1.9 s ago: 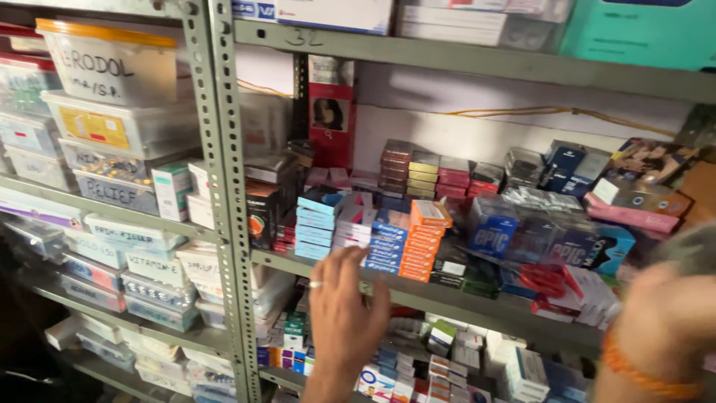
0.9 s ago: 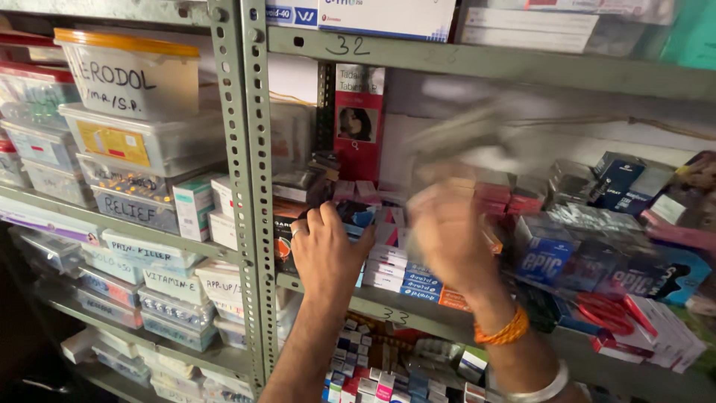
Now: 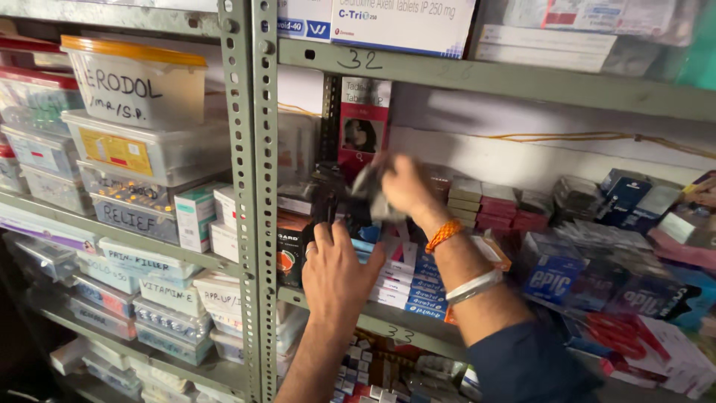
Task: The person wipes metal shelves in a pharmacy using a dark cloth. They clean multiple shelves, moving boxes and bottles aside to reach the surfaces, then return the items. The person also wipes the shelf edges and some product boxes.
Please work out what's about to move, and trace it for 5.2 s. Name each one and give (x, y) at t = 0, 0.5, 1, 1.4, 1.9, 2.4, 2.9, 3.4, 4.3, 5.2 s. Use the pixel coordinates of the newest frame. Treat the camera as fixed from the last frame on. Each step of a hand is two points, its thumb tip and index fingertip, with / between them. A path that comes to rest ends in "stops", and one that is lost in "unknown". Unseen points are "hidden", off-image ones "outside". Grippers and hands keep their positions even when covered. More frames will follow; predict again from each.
dark grey cloth: (371, 188) (412, 151) (370, 193) (426, 126) (389, 208) (428, 174) (374, 254) (428, 367) outside outside
left hand: (379, 246)/(339, 227) (381, 245)/(336, 221) (384, 247)/(339, 223) (377, 246)/(347, 240) (364, 243)/(346, 239) (343, 255)/(341, 237) (345, 260)/(344, 230) (339, 254)/(338, 227) (439, 373)/(449, 337) outside
right hand: (390, 162)/(390, 149) (432, 145)/(440, 134) (375, 183)/(364, 176) (424, 141)/(430, 127) (411, 177)/(406, 161) (444, 172)/(447, 148) (413, 261)/(414, 240) (487, 385)/(481, 351) outside outside

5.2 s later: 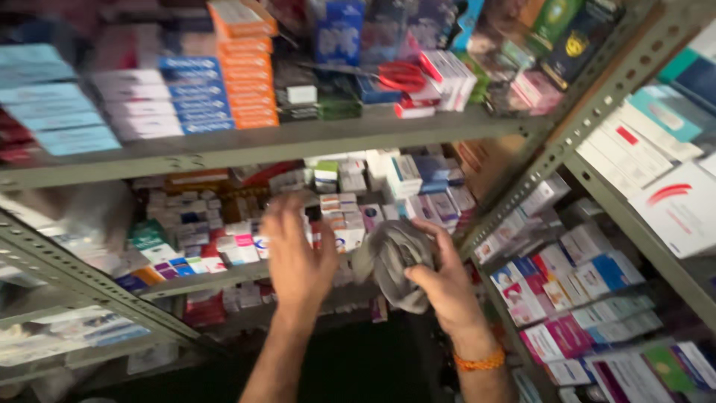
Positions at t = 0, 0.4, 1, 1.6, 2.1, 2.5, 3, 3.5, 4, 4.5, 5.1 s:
dark grey cloth: (397, 260) (412, 263) (429, 264) (422, 262) (405, 271) (414, 282) (448, 286) (475, 288) (471, 287) (465, 293) (451, 287)
left hand: (326, 224)/(307, 195) (400, 254)/(398, 243) (429, 262)/(391, 238) (430, 259)/(430, 257) (406, 248)/(407, 250) (453, 281)/(439, 285) (458, 343)/(456, 322) (395, 271)/(383, 252) (401, 276)/(395, 260) (436, 296)/(428, 289) (440, 291)/(443, 287)
right hand: (410, 268)/(415, 223) (421, 288)/(424, 251) (446, 260)/(451, 256) (436, 290)/(447, 251) (429, 326)/(444, 297) (462, 311)/(423, 319) (444, 303)/(436, 309) (467, 311)/(476, 303) (459, 319)/(463, 299) (460, 325)/(475, 294) (421, 333)/(437, 299)

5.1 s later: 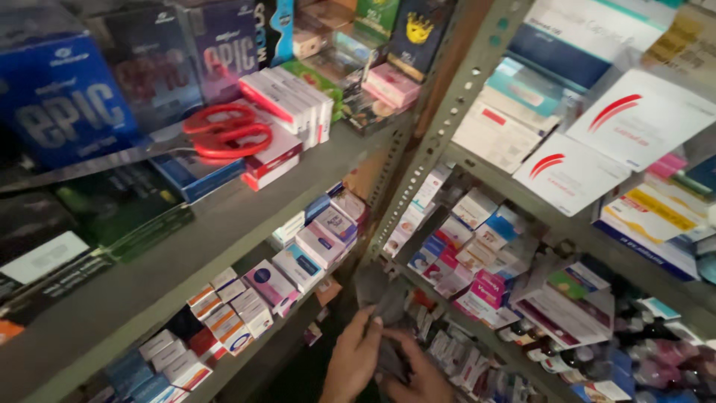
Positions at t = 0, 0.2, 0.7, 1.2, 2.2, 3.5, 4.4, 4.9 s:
dark grey cloth: (383, 308) (376, 309) (385, 307) (381, 298) (469, 273) (572, 295) (512, 318) (576, 357)
left hand: (376, 321)/(373, 309) (366, 322)/(368, 312) (375, 319)/(377, 309) (385, 312)/(381, 300) (364, 318)/(363, 312) (448, 325)/(444, 313) (462, 287)/(489, 293) (449, 294)/(461, 296)
right hand: (380, 377)/(377, 330) (372, 380)/(371, 334) (381, 381)/(385, 336) (396, 370)/(396, 320) (475, 294)/(459, 277) (517, 313)/(528, 301) (524, 367)/(537, 333) (543, 371)/(563, 348)

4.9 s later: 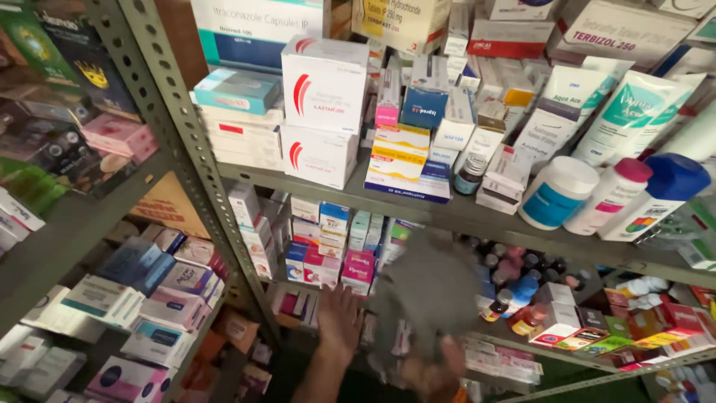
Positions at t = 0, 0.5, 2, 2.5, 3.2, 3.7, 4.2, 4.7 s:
dark grey cloth: (425, 293) (423, 301) (453, 300) (491, 295) (492, 304) (448, 308) (424, 384) (456, 389)
left hand: (323, 286)/(343, 280) (356, 298)/(374, 290) (405, 309)/(409, 292) (404, 331)/(409, 311) (434, 339)/(439, 322) (424, 333)/(439, 320) (404, 380)/(402, 372) (392, 362)/(401, 350)
right hand: (404, 319)/(414, 291) (434, 326)/(439, 298) (467, 317)/(469, 285) (502, 325)/(504, 298) (503, 334)/(515, 306) (476, 368)/(462, 339) outside outside

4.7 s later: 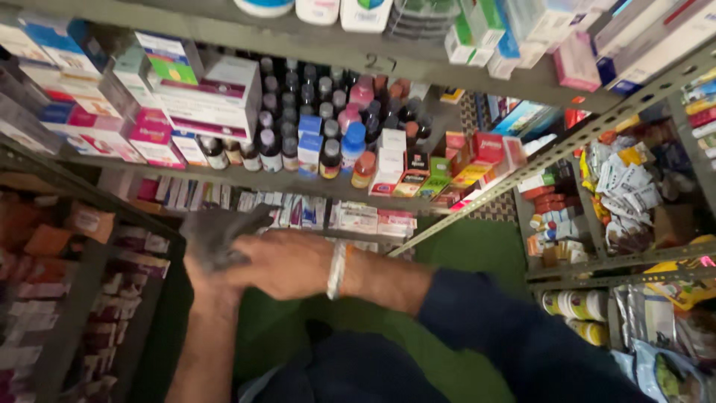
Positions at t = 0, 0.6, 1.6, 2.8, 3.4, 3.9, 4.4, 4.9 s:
dark grey cloth: (218, 237) (286, 140) (397, 114) (282, 181) (251, 126) (152, 239) outside outside
left hand: (201, 225)/(219, 212) (194, 220)/(217, 214) (261, 197)/(284, 187) (237, 224)/(256, 208) (156, 254)/(182, 229) (71, 279)/(107, 248) outside outside
right hand: (259, 280)/(221, 278) (286, 170)/(287, 153) (397, 131)/(402, 113) (317, 202)/(300, 173) (256, 188)/(248, 162) (139, 227)/(149, 208) outside outside

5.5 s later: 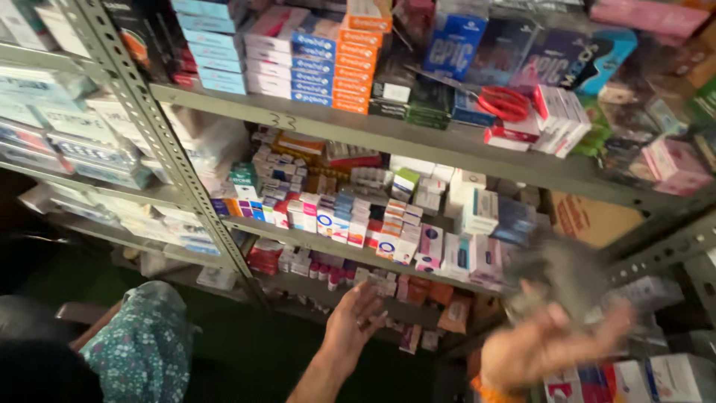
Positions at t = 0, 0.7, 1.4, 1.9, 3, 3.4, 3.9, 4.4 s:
dark grey cloth: (559, 280) (288, 238) (265, 232) (332, 319) (366, 268) (370, 271) (361, 298) (370, 283)
left hand: (356, 289)/(368, 282) (278, 279)/(291, 279) (248, 276)/(263, 274) (293, 272)/(285, 247) (315, 255)/(312, 242) (326, 255)/(314, 241) (327, 255)/(314, 242) (334, 294)/(331, 277)
right hand: (520, 313)/(573, 306) (299, 252)/(290, 234) (266, 252)/(266, 240) (337, 327)/(348, 321) (347, 257)/(353, 253) (349, 257)/(359, 247) (381, 295)/(389, 290) (377, 304)/(388, 288)

